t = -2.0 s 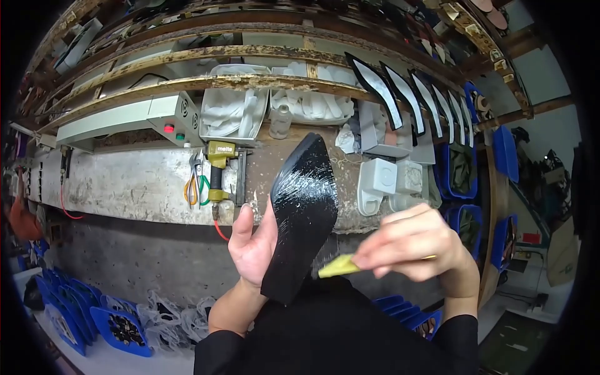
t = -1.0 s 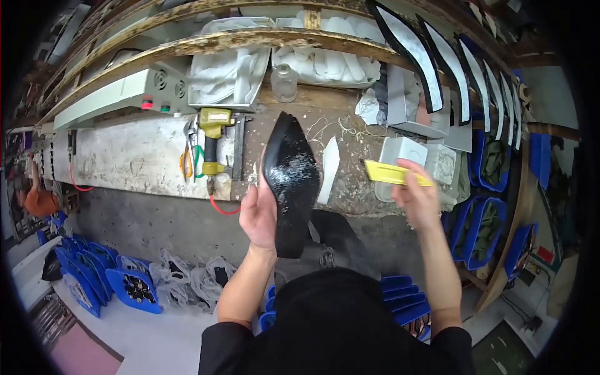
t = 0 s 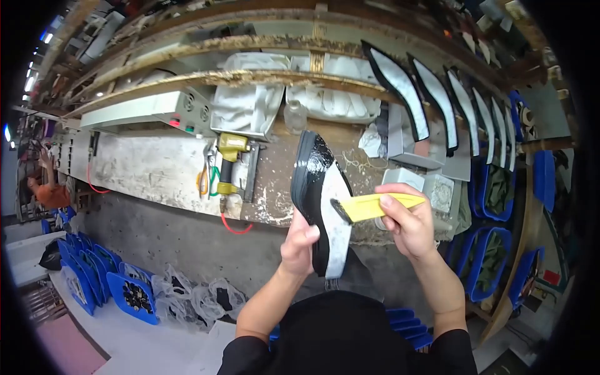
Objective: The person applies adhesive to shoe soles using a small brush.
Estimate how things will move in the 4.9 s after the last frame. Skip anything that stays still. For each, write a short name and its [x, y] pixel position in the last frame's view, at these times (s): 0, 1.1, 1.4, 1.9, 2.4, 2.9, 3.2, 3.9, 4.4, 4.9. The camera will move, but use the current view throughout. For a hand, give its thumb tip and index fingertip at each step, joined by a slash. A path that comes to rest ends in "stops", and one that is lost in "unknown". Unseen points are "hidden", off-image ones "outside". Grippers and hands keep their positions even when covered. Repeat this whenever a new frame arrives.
yellow glue brush: [377, 204] [247, 225] [376, 256] [395, 173] [405, 149] [339, 249] [371, 271] [400, 228] [434, 249] [432, 258]
stack of black soles: [307, 192] [224, 160] [236, 122] [306, 67] [302, 58] [284, 156] [330, 184] [342, 242] [340, 251] [384, 252]
black pointed sole: [325, 204] [248, 180] [265, 131] [335, 78] [356, 77] stops
black pointed sole: hidden hidden hidden hidden [302, 58] [284, 156] [330, 184] [342, 242] [340, 251] [385, 252]
white sole pad: [336, 214] [251, 180] [267, 128] [340, 78] [359, 78] stops
left hand: [318, 227]/[321, 181] [198, 173]/[251, 138] [220, 106]/[257, 75] [288, 55]/[313, 39] [303, 51]/[299, 37] [226, 123]/[244, 86] [280, 160]/[310, 119] [321, 226]/[336, 204] [336, 268]/[343, 229] [369, 288]/[387, 223]
right hand: [384, 200]/[376, 189] [280, 239]/[258, 229] [373, 233]/[377, 200] [357, 162]/[381, 138] [385, 137]/[402, 121] [296, 260]/[313, 223] [334, 280]/[353, 234] [403, 229]/[402, 224] [436, 248]/[434, 241] [431, 268]/[435, 260]

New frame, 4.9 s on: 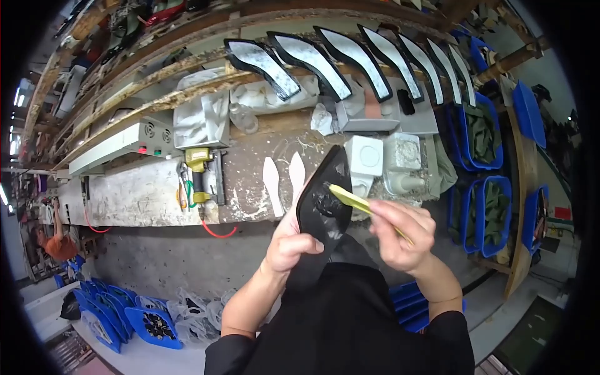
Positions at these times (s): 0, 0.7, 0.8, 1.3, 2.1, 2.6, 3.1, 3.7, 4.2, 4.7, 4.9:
yellow glue brush: [364, 206] [358, 190] [382, 195] [383, 214] [298, 282] [311, 258] [312, 270] [284, 316] [265, 267] [238, 332] [146, 232]
stack of black soles: [322, 214] [294, 245] [295, 249] [298, 244] [305, 240] [291, 227] [273, 216] [233, 220] [250, 220] [191, 239] [179, 231]
black pointed sole: [323, 214] [296, 245] [297, 249] [299, 244] [306, 240] [292, 226] [274, 216] [236, 221] [251, 220] [193, 238] [180, 231]
left hand: [313, 252]/[322, 186] [283, 302]/[287, 218] [283, 302]/[288, 220] [295, 299]/[288, 212] [304, 288]/[294, 204] [290, 274]/[285, 200] [211, 233]/[253, 179] [194, 220]/[196, 196] [193, 215]/[234, 170] [143, 232]/[172, 178] [142, 233]/[165, 192]
right hand: [369, 218]/[364, 207] [377, 193]/[369, 178] [399, 186]/[391, 173] [397, 209]/[388, 196] [344, 284]/[323, 294] [345, 261]/[332, 262] [344, 312]/[326, 317] [326, 319]/[312, 323] [321, 311]/[313, 315] [274, 344]/[260, 350] [162, 231]/[150, 230]

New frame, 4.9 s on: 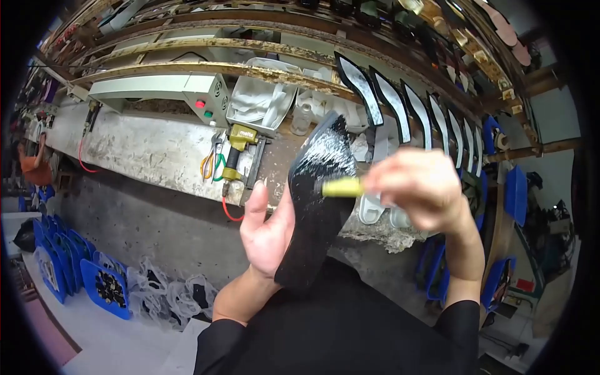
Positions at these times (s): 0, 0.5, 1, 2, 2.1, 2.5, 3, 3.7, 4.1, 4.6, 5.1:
yellow glue brush: [349, 187] [327, 218] [286, 220] [341, 195] [339, 196] [377, 192] [369, 186] [307, 110] [279, 186] [337, 156] [349, 128]
stack of black soles: [318, 199] [283, 187] [291, 167] [302, 190] [307, 191] [308, 184] [313, 181] [249, 147] [250, 135] [267, 80] [296, 59]
black pointed sole: [320, 199] [289, 190] [298, 175] [303, 192] [308, 193] [309, 187] [331, 194] [266, 162] [270, 150] [289, 101] [315, 76]
white sole pad: [329, 188] [329, 188] [329, 188] [329, 188] [329, 188] [356, 175] [337, 195] [261, 162] [270, 146] [293, 99] [318, 76]
left hand: [259, 189]/[315, 163] [229, 173]/[281, 153] [241, 164]/[278, 140] [285, 185]/[302, 177] [289, 185]/[305, 179] [294, 184]/[310, 173] [324, 219]/[326, 168] [259, 220]/[268, 151] [227, 135]/[261, 112] [249, 87]/[271, 68] [286, 55]/[301, 41]
right hand: [379, 191]/[375, 187] [354, 223]/[341, 212] [322, 243]/[306, 226] [344, 196]/[344, 192] [340, 195]/[340, 193] [383, 189]/[381, 183] [379, 183]/[371, 174] [312, 128]/[302, 114] [306, 196]/[295, 190] [308, 160]/[322, 134] [324, 124]/[339, 115]

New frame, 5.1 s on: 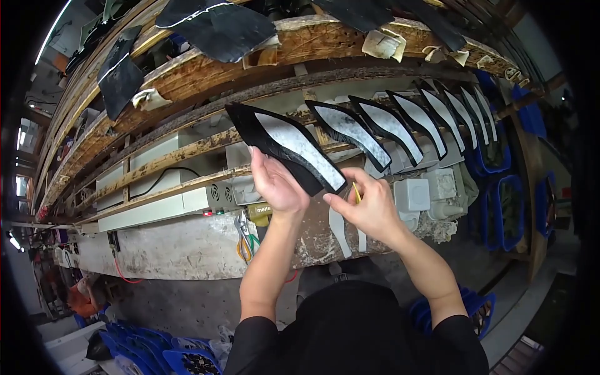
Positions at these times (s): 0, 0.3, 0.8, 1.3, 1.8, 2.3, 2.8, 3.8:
yellow glue brush: [356, 192] [355, 184] [368, 245] [390, 283] [439, 238] [413, 226] [451, 242] [441, 272]
stack of black soles: [267, 150] [258, 142] [254, 208] [339, 239] [383, 253] [379, 272] [403, 260] [422, 278]
black pointed sole: [295, 148] [307, 146] stops
black pointed sole: hidden [258, 142] [254, 208] [339, 239] [383, 253] [379, 272] [403, 260] [423, 278]
white sole pad: [299, 148] [309, 146] stops
left hand: [254, 151]/[260, 123] [269, 148]/[251, 122] [225, 186]/[222, 162] [301, 238]/[311, 200] [361, 248]/[365, 223] [386, 279]/[371, 249] [403, 274]/[399, 234] [418, 307]/[416, 250]
right hand: [329, 203]/[340, 179] [340, 186]/[351, 165] [347, 236]/[347, 221] [362, 298]/[369, 256] [440, 232]/[438, 225] [415, 227]/[412, 225] [454, 245]/[453, 236] [453, 276]/[454, 273]

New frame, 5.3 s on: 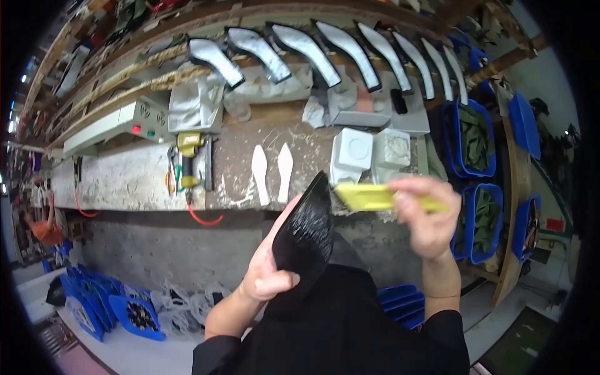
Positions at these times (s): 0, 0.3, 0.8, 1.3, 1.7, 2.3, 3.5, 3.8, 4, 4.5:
yellow glue brush: [382, 197] [311, 232] [325, 226] [315, 259] [295, 257] [299, 266] [170, 174] [167, 197] [170, 158] [173, 187]
stack of black soles: [303, 239] [294, 234] [287, 220] [280, 196] [267, 185] [261, 184] [190, 186] [169, 175] [167, 169] [173, 160]
black pointed sole: [304, 239] [289, 235] [279, 222] [273, 198] [262, 186] [259, 185] [187, 186] [162, 175] [159, 168] [163, 157]
left hand: [293, 282]/[301, 198] [284, 267]/[291, 189] [276, 249]/[283, 191] [271, 225]/[269, 175] [258, 210]/[241, 166] [247, 189]/[242, 153] [149, 180]/[184, 140] [137, 177]/[165, 141] [137, 173]/[163, 141] [145, 160]/[174, 133]
right hand: [397, 202]/[387, 186] [341, 251]/[327, 246] [336, 238]/[325, 231] [340, 257]/[328, 253] [327, 289]/[308, 291] [329, 281]/[320, 284] [190, 171]/[179, 173] [183, 208]/[165, 204] [180, 163]/[179, 160] [186, 189]/[178, 187]

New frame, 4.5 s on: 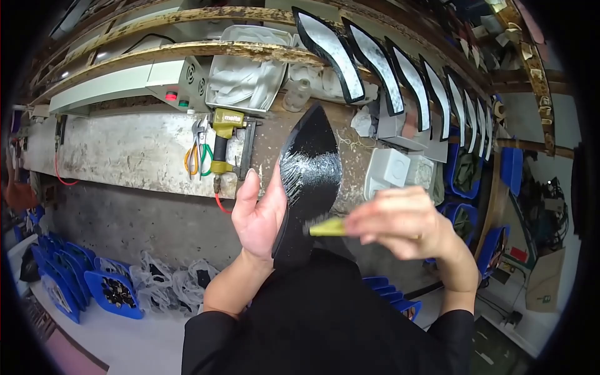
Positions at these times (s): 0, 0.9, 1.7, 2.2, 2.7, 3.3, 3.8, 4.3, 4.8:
yellow glue brush: [332, 227] [352, 167] [397, 162] [248, 182] [342, 255] [325, 116] [354, 191] [395, 220] [382, 205]
stack of black soles: [307, 183] [308, 171] [330, 200] [236, 177] [207, 120] [236, 25] [188, 60] [327, 203] [337, 224]
black pointed sole: [308, 183] [308, 171] [341, 203] [248, 180] [235, 122] [284, 47] [280, 56] stops
white sole pad: hidden [334, 169] [341, 209] [256, 188] [240, 122] [286, 48] [283, 58] stops
left hand: [256, 170]/[300, 142] [295, 166]/[310, 154] [334, 255]/[344, 192] [237, 242]/[260, 157] [178, 102]/[218, 67] [234, 20]/[240, 1] [181, 85]/[186, 42] [324, 223]/[327, 160] [337, 240]/[337, 198]
right hand: [360, 235]/[350, 233] [353, 167]/[354, 161] [403, 165]/[399, 154] [289, 195]/[267, 186] [344, 227]/[342, 198] [299, 100]/[323, 86] [350, 164]/[354, 156] [397, 221]/[396, 217] [384, 207]/[382, 202]

